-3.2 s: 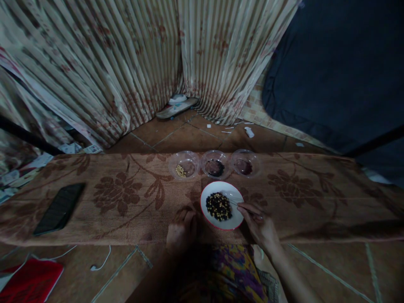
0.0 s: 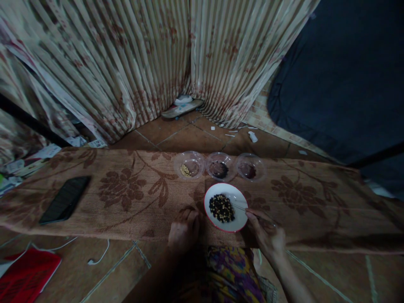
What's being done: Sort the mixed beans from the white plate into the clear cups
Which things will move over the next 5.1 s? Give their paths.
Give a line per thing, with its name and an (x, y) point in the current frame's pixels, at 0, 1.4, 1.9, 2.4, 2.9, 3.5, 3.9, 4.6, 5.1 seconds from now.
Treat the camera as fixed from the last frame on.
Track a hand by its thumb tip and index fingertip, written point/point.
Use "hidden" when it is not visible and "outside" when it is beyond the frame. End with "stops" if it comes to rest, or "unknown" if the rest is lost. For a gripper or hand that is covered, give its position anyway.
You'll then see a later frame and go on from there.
metal tweezers: (254, 215) (240, 227) (227, 220) (253, 218) (252, 210) (240, 216) (239, 216) (239, 216) (244, 199)
right hand: (248, 214)/(245, 213) (232, 224)/(227, 223) (226, 219)/(220, 217) (248, 219)/(244, 217) (244, 209)/(240, 209) (233, 213)/(230, 214) (232, 213)/(229, 214) (232, 213)/(230, 215) (238, 201)/(235, 199)

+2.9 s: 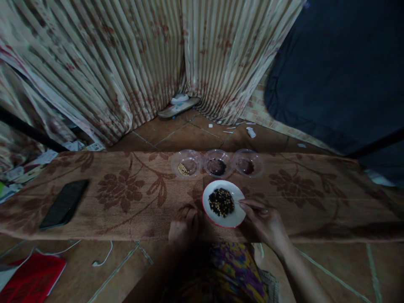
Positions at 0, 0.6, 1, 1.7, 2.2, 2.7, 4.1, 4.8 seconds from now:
metal tweezers: (250, 205) (238, 211) (237, 212) (237, 211) (241, 195) (217, 166) (239, 211) (240, 212)
right hand: (241, 205)/(238, 205) (231, 209)/(228, 211) (230, 209)/(228, 210) (230, 210)/(228, 212) (235, 197)/(233, 196) (213, 165)/(210, 165) (231, 210)/(229, 210) (232, 211)/(229, 211)

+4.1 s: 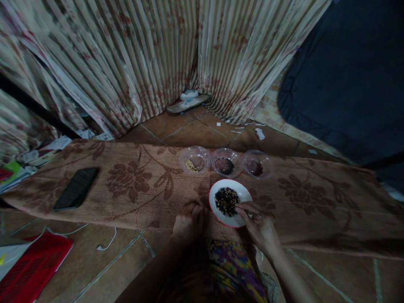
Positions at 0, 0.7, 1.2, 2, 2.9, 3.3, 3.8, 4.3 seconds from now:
metal tweezers: (246, 211) (247, 213) (245, 213) (246, 183) (258, 204) (258, 206) (257, 206) (252, 187)
right hand: (238, 210)/(235, 209) (239, 211)/(235, 210) (238, 210)/(234, 210) (234, 181)/(232, 180) (256, 204)/(253, 202) (252, 205)/(248, 205) (251, 205)/(247, 204) (243, 186)/(240, 183)

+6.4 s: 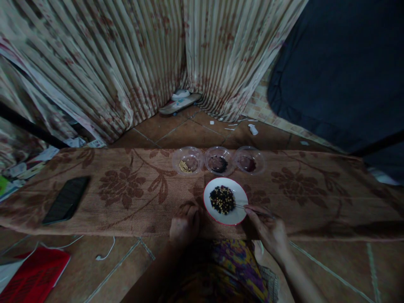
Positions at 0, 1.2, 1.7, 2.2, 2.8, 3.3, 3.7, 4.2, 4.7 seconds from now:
metal tweezers: (252, 210) hidden (259, 185) (248, 171) (264, 183) (256, 210) (252, 210) (252, 210) (256, 195)

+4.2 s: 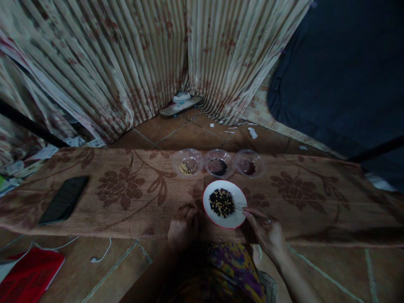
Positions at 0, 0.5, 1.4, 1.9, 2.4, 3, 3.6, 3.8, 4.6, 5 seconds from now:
metal tweezers: (252, 214) (256, 198) (256, 207) (255, 214) (252, 215) (252, 215) (254, 213) (253, 213) (253, 217) (253, 217)
right hand: (245, 213)/(242, 212) (250, 193)/(247, 194) (253, 207)/(251, 205) (248, 214)/(244, 213) (246, 214)/(242, 214) (245, 214)/(242, 215) (247, 214)/(243, 215) (246, 214)/(244, 214) (247, 217)/(244, 217) (247, 218)/(244, 217)

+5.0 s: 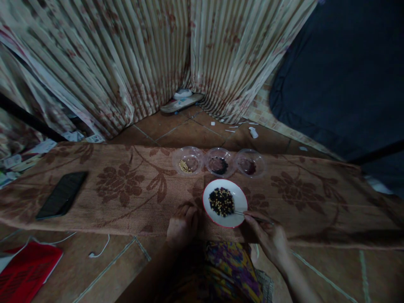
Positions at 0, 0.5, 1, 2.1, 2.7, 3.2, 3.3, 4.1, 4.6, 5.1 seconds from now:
metal tweezers: (252, 216) (253, 216) (253, 217) (253, 217) (254, 217) (254, 217) (255, 217) (246, 168) (257, 201) (256, 211)
right hand: (247, 218)/(243, 216) (247, 216)/(243, 216) (248, 218)/(243, 216) (248, 218)/(244, 215) (248, 219)/(245, 215) (249, 218)/(245, 215) (250, 218)/(246, 216) (242, 167)/(238, 168) (253, 199)/(251, 197) (250, 210)/(245, 206)

